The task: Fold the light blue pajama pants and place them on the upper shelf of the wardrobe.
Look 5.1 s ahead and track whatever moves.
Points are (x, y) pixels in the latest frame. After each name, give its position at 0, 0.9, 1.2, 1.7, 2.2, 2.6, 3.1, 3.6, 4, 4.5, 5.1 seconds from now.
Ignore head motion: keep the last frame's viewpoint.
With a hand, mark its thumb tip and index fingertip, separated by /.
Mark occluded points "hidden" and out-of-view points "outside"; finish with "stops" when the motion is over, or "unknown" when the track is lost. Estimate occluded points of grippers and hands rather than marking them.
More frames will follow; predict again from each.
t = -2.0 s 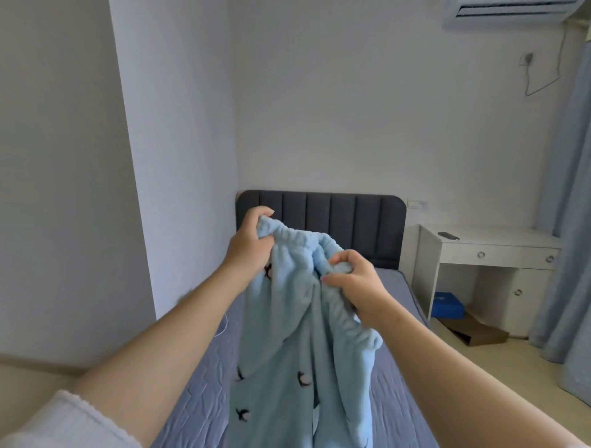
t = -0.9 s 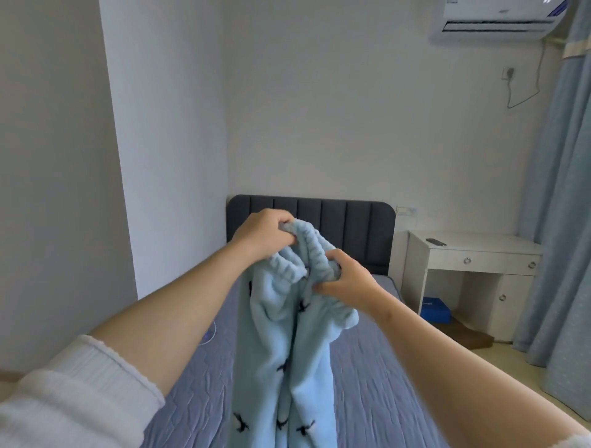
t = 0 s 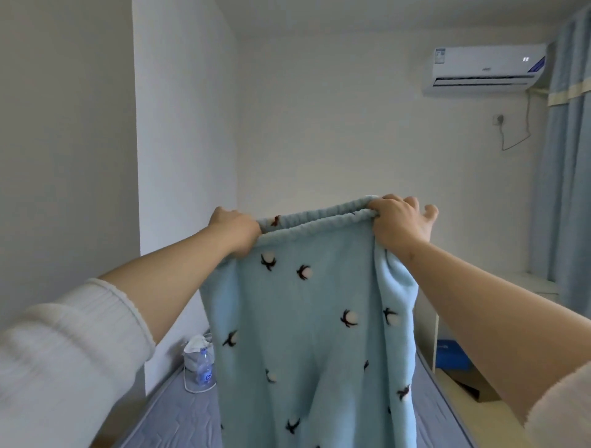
light blue pajama pants: (314, 337) (295, 359) (300, 373) (305, 373) (310, 374) (295, 374) (292, 376) (299, 337) (312, 330) (305, 376) (300, 273)
left hand: (244, 235)/(252, 237) (232, 228)/(237, 235) (237, 292)/(241, 278) (245, 311)/(244, 323) (305, 283)/(308, 292) (292, 287)/(292, 266) (256, 280)/(266, 256) (240, 200)/(245, 193) (255, 195)/(252, 193) (255, 289)/(255, 291) (264, 209)/(259, 194)
right hand: (395, 220)/(364, 212) (362, 301)/(373, 303) (370, 283)/(376, 273) (366, 312)/(365, 323) (321, 270)/(301, 290) (319, 288)/(312, 270) (321, 294)/(330, 279) (340, 208)/(349, 204) (353, 189)/(354, 222) (341, 290)/(348, 295) (341, 206)/(337, 196)

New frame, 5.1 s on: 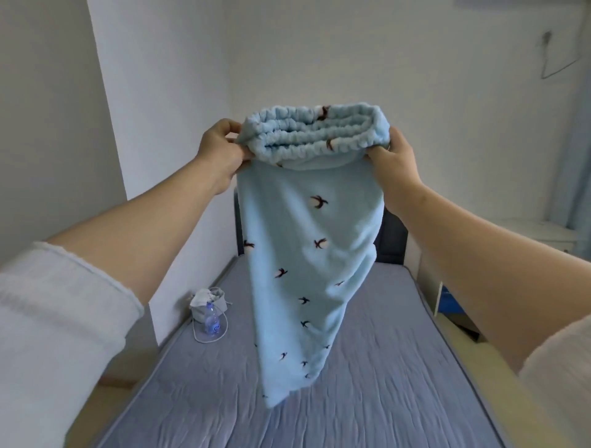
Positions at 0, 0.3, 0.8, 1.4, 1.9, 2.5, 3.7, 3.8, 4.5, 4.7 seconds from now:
light blue pajama pants: (309, 240) (318, 274) outside outside outside outside outside outside outside outside
left hand: (258, 156)/(250, 134) (270, 221)/(271, 205) outside outside outside outside outside outside outside outside
right hand: (365, 148)/(360, 132) (379, 208)/(367, 202) outside outside outside outside outside outside outside outside

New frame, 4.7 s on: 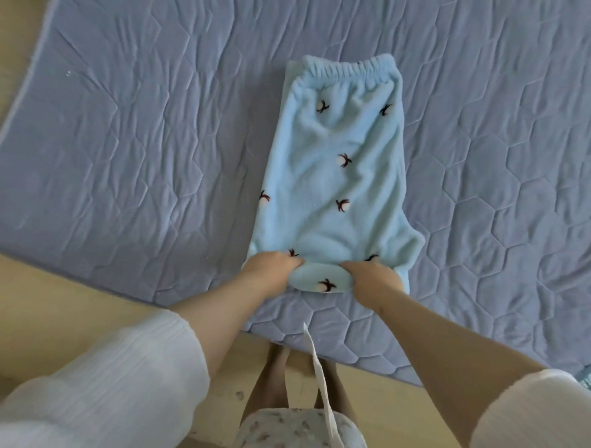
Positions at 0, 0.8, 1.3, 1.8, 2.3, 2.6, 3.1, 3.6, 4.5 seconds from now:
light blue pajama pants: (337, 180) (344, 255) (349, 199) (343, 206) (338, 207) (310, 179) hidden hidden hidden
left hand: (279, 271)/(303, 258) (285, 218)/(296, 213) (334, 205)/(334, 167) (300, 196)/(276, 167) (302, 193)/(302, 204) (251, 159)/(259, 174) unknown
right hand: (361, 278)/(339, 265) (406, 235)/(382, 218) (369, 200)/(381, 168) (365, 214)/(399, 197) (378, 215)/(384, 221) (373, 167)/(380, 180) unknown

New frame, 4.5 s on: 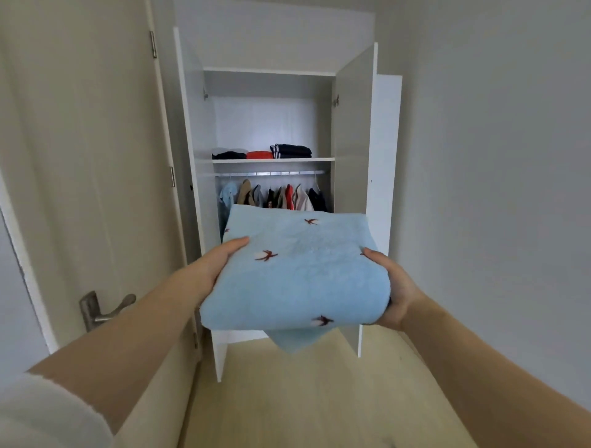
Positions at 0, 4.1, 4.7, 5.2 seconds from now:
light blue pajama pants: (297, 270) (307, 146) (317, 148) (316, 151)
left hand: (253, 239)/(259, 252) (294, 139)/(295, 141) (298, 149)/(295, 151) (296, 148)/(294, 151)
right hand: (356, 253)/(341, 263) (306, 149)/(304, 135) (316, 142)/(314, 138) (323, 154)/(318, 152)

